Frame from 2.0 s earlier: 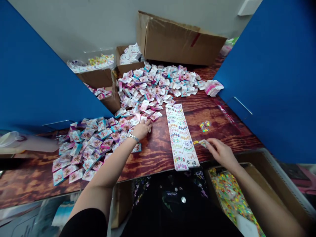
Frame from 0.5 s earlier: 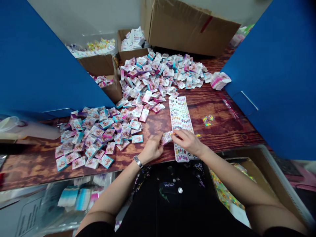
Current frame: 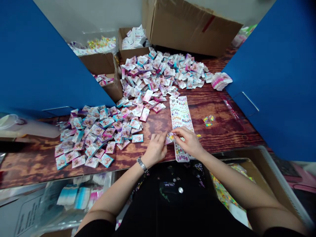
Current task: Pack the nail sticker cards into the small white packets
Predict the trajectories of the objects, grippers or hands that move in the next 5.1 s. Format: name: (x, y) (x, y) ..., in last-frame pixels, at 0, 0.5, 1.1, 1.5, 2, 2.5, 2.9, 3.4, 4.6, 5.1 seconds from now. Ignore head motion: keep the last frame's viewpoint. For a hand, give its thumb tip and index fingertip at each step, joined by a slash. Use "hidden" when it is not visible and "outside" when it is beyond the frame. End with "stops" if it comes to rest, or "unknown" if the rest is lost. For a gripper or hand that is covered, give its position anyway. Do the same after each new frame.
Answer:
nail sticker card: (177, 127) (177, 127) (177, 127) (177, 127) (177, 127) (177, 127) (177, 127) (178, 132) (174, 142) (202, 135)
left hand: (166, 145)/(168, 132) (168, 144)/(168, 133) (171, 144)/(170, 132) (170, 145)/(172, 138) (167, 145)/(169, 131) (167, 143)/(167, 129) (137, 132)/(131, 117) (174, 142)/(177, 145) (173, 143)/(171, 132) (177, 148)/(178, 142)
right hand: (175, 136)/(171, 133) (173, 138)/(173, 135) (177, 142)/(172, 137) (172, 140)/(173, 131) (171, 138)/(171, 136) (171, 146)/(166, 135) (181, 132)/(179, 120) (180, 134)/(175, 132) (175, 143)/(173, 139) (202, 136)/(201, 137)

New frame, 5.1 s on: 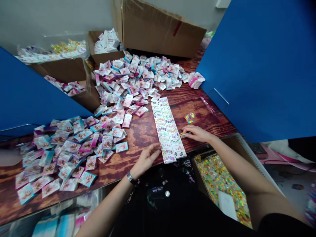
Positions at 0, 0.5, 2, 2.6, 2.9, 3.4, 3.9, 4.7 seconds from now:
small white and pink packet: (127, 120) (127, 118) (149, 145) (150, 146) (149, 146) (153, 145) stops
nail sticker card: (184, 134) (185, 134) (154, 142) hidden hidden hidden hidden hidden
tiny yellow trinket bag: (182, 136) (184, 134) hidden (162, 141) (156, 142) (156, 141) hidden hidden
left hand: (161, 151)/(163, 145) (131, 123)/(130, 119) (147, 138)/(150, 143) (148, 140)/(151, 144) (148, 140)/(153, 141) (154, 149)/(152, 138) stops
right hand: (185, 134)/(185, 136) (187, 135)/(185, 133) (164, 145)/(155, 145) (164, 144)/(156, 146) (162, 143)/(154, 140) (157, 141)/(158, 137) (156, 142)/(157, 141) (158, 145)/(156, 136)

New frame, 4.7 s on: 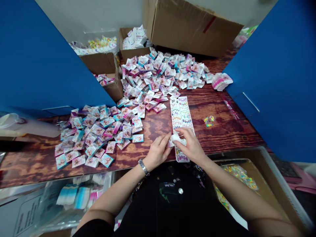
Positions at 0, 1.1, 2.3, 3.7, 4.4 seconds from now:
nail sticker card: (188, 125) (188, 125) (189, 128) (174, 140) (182, 139)
left hand: (170, 146)/(172, 133) (168, 145)/(168, 131) (170, 146)/(169, 135) (178, 149)/(179, 138) (181, 148)/(179, 136)
right hand: (175, 141)/(174, 132) (174, 141)/(169, 135) (187, 130)/(184, 122) (180, 147)/(174, 142) (189, 139)/(185, 138)

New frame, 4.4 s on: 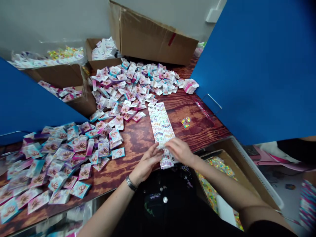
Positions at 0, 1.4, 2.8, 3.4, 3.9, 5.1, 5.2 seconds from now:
small white and pink packet: (119, 122) (119, 120) (143, 142) (148, 146) (149, 149) (152, 151) (153, 150)
nail sticker card: (162, 146) (181, 139) (150, 144) hidden hidden hidden hidden
left hand: (162, 156)/(160, 144) (126, 122)/(123, 115) (147, 143)/(142, 137) (151, 152)/(147, 140) (152, 153)/(151, 143) (155, 154)/(154, 145) (155, 155)/(155, 146)
right hand: (169, 145)/(166, 144) (183, 139)/(181, 136) (158, 146)/(152, 143) (156, 145)/(159, 140) (155, 147)/(154, 145) (156, 149)/(153, 144) (154, 148)/(155, 140)

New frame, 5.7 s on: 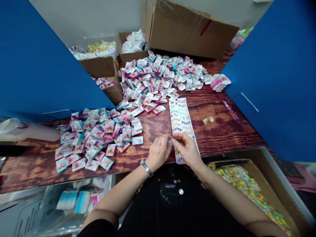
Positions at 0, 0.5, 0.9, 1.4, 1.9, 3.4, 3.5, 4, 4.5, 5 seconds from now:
nail sticker card: (177, 129) (177, 129) (177, 129) (177, 129) (178, 131) (170, 141) (173, 141) (206, 120) (206, 127) (200, 131)
tiny yellow trinket bag: (205, 121) (205, 121) (205, 121) (205, 121) (205, 121) (205, 121) (205, 121) (207, 120) (199, 129) (196, 127)
left hand: (169, 146)/(171, 136) (169, 145)/(170, 131) (168, 143)/(168, 128) (139, 134)/(130, 118) (170, 146)/(169, 140) (173, 146)/(172, 142) (173, 143)/(171, 144) (175, 143)/(174, 142) (174, 147)/(173, 146) (171, 144)/(171, 144)
right hand: (173, 140)/(172, 136) (173, 140)/(170, 138) (173, 146)/(171, 135) (178, 135)/(175, 123) (178, 131)/(176, 128) (174, 145)/(170, 141) (175, 144)/(172, 138) (205, 123)/(204, 122) (206, 130)/(203, 129) (202, 131)/(199, 132)

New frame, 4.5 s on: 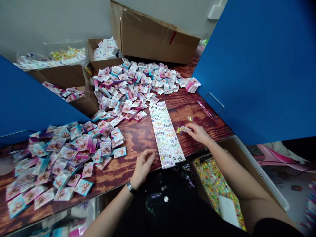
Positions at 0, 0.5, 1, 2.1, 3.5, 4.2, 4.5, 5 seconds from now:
small white and purple packet: (117, 120) (117, 120) (116, 119) (145, 142) (149, 151) (153, 151) stops
nail sticker card: (184, 128) (180, 132) (180, 131) (181, 132) (156, 149) hidden hidden hidden
tiny yellow trinket bag: (179, 131) (177, 129) (177, 129) hidden hidden (156, 150) (154, 149) hidden
left hand: (157, 154)/(156, 152) (154, 151)/(154, 151) (122, 119)/(121, 117) (147, 147)/(144, 135) (152, 158)/(150, 145) (152, 156)/(153, 145) stops
right hand: (185, 130)/(183, 130) (182, 132)/(181, 133) (179, 132)/(178, 132) (180, 131)/(183, 133) (162, 150)/(157, 152) (159, 149)/(159, 146) (157, 150)/(157, 148) (157, 148)/(158, 145)

